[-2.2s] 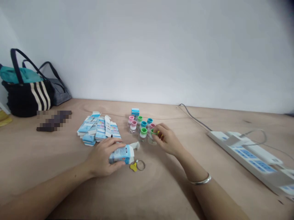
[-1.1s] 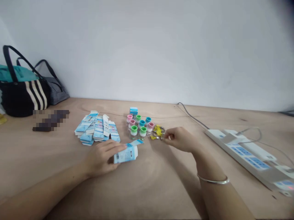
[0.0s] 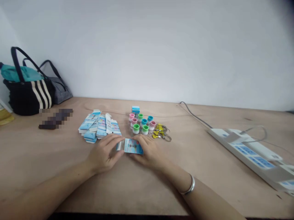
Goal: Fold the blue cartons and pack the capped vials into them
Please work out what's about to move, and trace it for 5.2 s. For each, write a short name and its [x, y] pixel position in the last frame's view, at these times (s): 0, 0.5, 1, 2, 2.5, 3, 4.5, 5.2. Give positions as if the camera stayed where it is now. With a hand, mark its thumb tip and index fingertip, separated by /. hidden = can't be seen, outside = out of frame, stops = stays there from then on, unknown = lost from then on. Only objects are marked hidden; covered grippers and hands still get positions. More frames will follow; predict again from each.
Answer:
blue and white carton: [131, 146] [131, 153] [127, 157] hidden hidden hidden hidden hidden
blue and white carton: [136, 110] [136, 110] [136, 110] [136, 110] [132, 106] [128, 149] [123, 153] [123, 156]
right hand: [131, 153]/[133, 142] [141, 161]/[133, 159] [137, 146]/[139, 144] [134, 158]/[135, 155] [135, 159]/[133, 146] [128, 157]/[127, 139] [133, 156]/[134, 159] [160, 132]/[163, 133]

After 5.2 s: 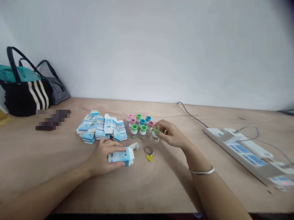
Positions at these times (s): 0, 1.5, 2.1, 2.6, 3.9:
blue and white carton: [121, 156] [129, 155] [127, 152] [127, 153] [123, 154]
green-capped vial: [156, 134] [147, 131] stops
yellow tool with metal ring: [149, 155] [157, 130] hidden hidden hidden
left hand: [124, 163]/[127, 150] [120, 166]/[127, 151] [121, 162]/[124, 142] [116, 147]/[124, 141] [116, 146]/[119, 146]
right hand: [158, 132]/[160, 133] [159, 134]/[160, 137] [130, 161]/[132, 150] [129, 161]/[132, 152] [134, 148]/[136, 143]

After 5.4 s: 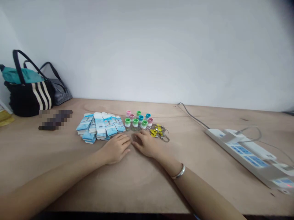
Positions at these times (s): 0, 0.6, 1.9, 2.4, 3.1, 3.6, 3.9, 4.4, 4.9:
blue and white carton: [109, 125] [109, 125] [126, 138] [130, 141] [130, 145] [130, 147] [132, 146] [131, 146] [130, 138]
left hand: [129, 149]/[132, 142] [117, 156]/[123, 142] [117, 134]/[113, 125] [117, 139]/[114, 130] [114, 150]/[119, 146] [117, 148]/[119, 143] [117, 146]/[117, 138] [119, 143]/[120, 137] [123, 148]/[123, 135]
right hand: [133, 142]/[134, 136] [131, 156]/[128, 140] [129, 151]/[133, 126] [133, 151]/[135, 137] [133, 153]/[134, 141] [133, 154]/[133, 142] [134, 153]/[134, 142] [133, 153]/[134, 141] [133, 148]/[139, 125]

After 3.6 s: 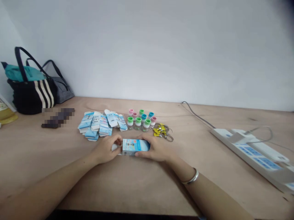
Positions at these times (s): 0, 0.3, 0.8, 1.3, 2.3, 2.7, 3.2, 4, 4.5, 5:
blue and white carton: [115, 119] [115, 119] [115, 119] [115, 119] [115, 119] [115, 120] [131, 138] [137, 148] stops
blue and white carton: [134, 147] [135, 145] [134, 145] [133, 137] [177, 121] stops
left hand: [120, 147]/[122, 142] [120, 145]/[120, 137] [122, 142]/[123, 136] [127, 148]/[126, 134] [123, 141]/[123, 132] [121, 134]/[124, 125] [120, 130]/[118, 127] [123, 148]/[127, 138] [125, 143]/[126, 138] [130, 157]/[130, 135]
right hand: [137, 154]/[136, 142] [138, 153]/[137, 141] [137, 153]/[137, 141] [136, 147]/[142, 124] [152, 133]/[152, 128] [135, 156]/[132, 149] [134, 151]/[141, 124] [140, 152]/[133, 138] [141, 154]/[133, 139] [137, 156]/[132, 138]

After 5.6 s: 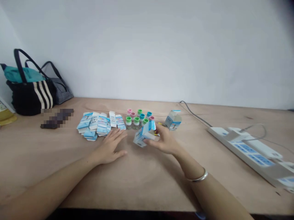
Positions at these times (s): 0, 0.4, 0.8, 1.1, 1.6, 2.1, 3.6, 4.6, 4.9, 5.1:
blue and white carton: [145, 134] [179, 124] [177, 125] stops
blue carton with pink print: [120, 122] [120, 122] [120, 122] [119, 120] [120, 117] [129, 141] [134, 141] [135, 144] stops
left hand: [125, 151]/[128, 135] [126, 155]/[128, 140] [128, 147]/[127, 134] [130, 141]/[128, 130] [123, 134]/[119, 118] [122, 134]/[122, 130] [121, 142]/[123, 131] [124, 145]/[125, 134] [124, 145]/[125, 131] [124, 144]/[125, 131]
right hand: [146, 139]/[147, 131] [177, 125]/[184, 122] [156, 126]/[160, 121] [142, 139]/[142, 134] [140, 141]/[139, 131] [131, 155]/[132, 128] [138, 149]/[135, 136] [135, 150]/[131, 139] stops

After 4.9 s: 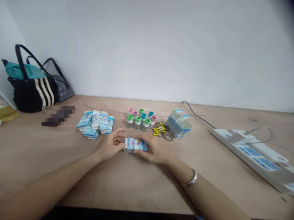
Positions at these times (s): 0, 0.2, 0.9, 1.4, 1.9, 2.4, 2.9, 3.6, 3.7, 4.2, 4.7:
blue carton with pink print: [136, 145] [136, 145] [137, 138] [187, 139] [181, 131] stops
blue carton with pink print: hidden hidden hidden hidden [104, 122] [107, 121] [130, 144] [132, 143] [131, 147] [131, 146] [137, 144]
flat blue and white carton: hidden hidden hidden hidden hidden hidden [126, 131] [105, 118] [104, 121] [105, 124] [105, 124]
left hand: [124, 144]/[126, 130] [125, 144]/[126, 131] [130, 147]/[127, 129] [118, 139]/[113, 135] [116, 141]/[111, 134] [116, 135]/[118, 122] [120, 132]/[117, 123] [104, 127]/[108, 129] [105, 132]/[109, 136] [126, 154]/[128, 140] [123, 145]/[123, 148]
right hand: [135, 151]/[133, 139] [136, 151]/[133, 140] [140, 143]/[141, 130] [185, 135]/[192, 135] [176, 126]/[192, 120] [149, 134]/[150, 131] [137, 147]/[140, 128] [148, 145]/[149, 147] [147, 154]/[148, 149] [137, 157]/[134, 132] [140, 147]/[140, 139]

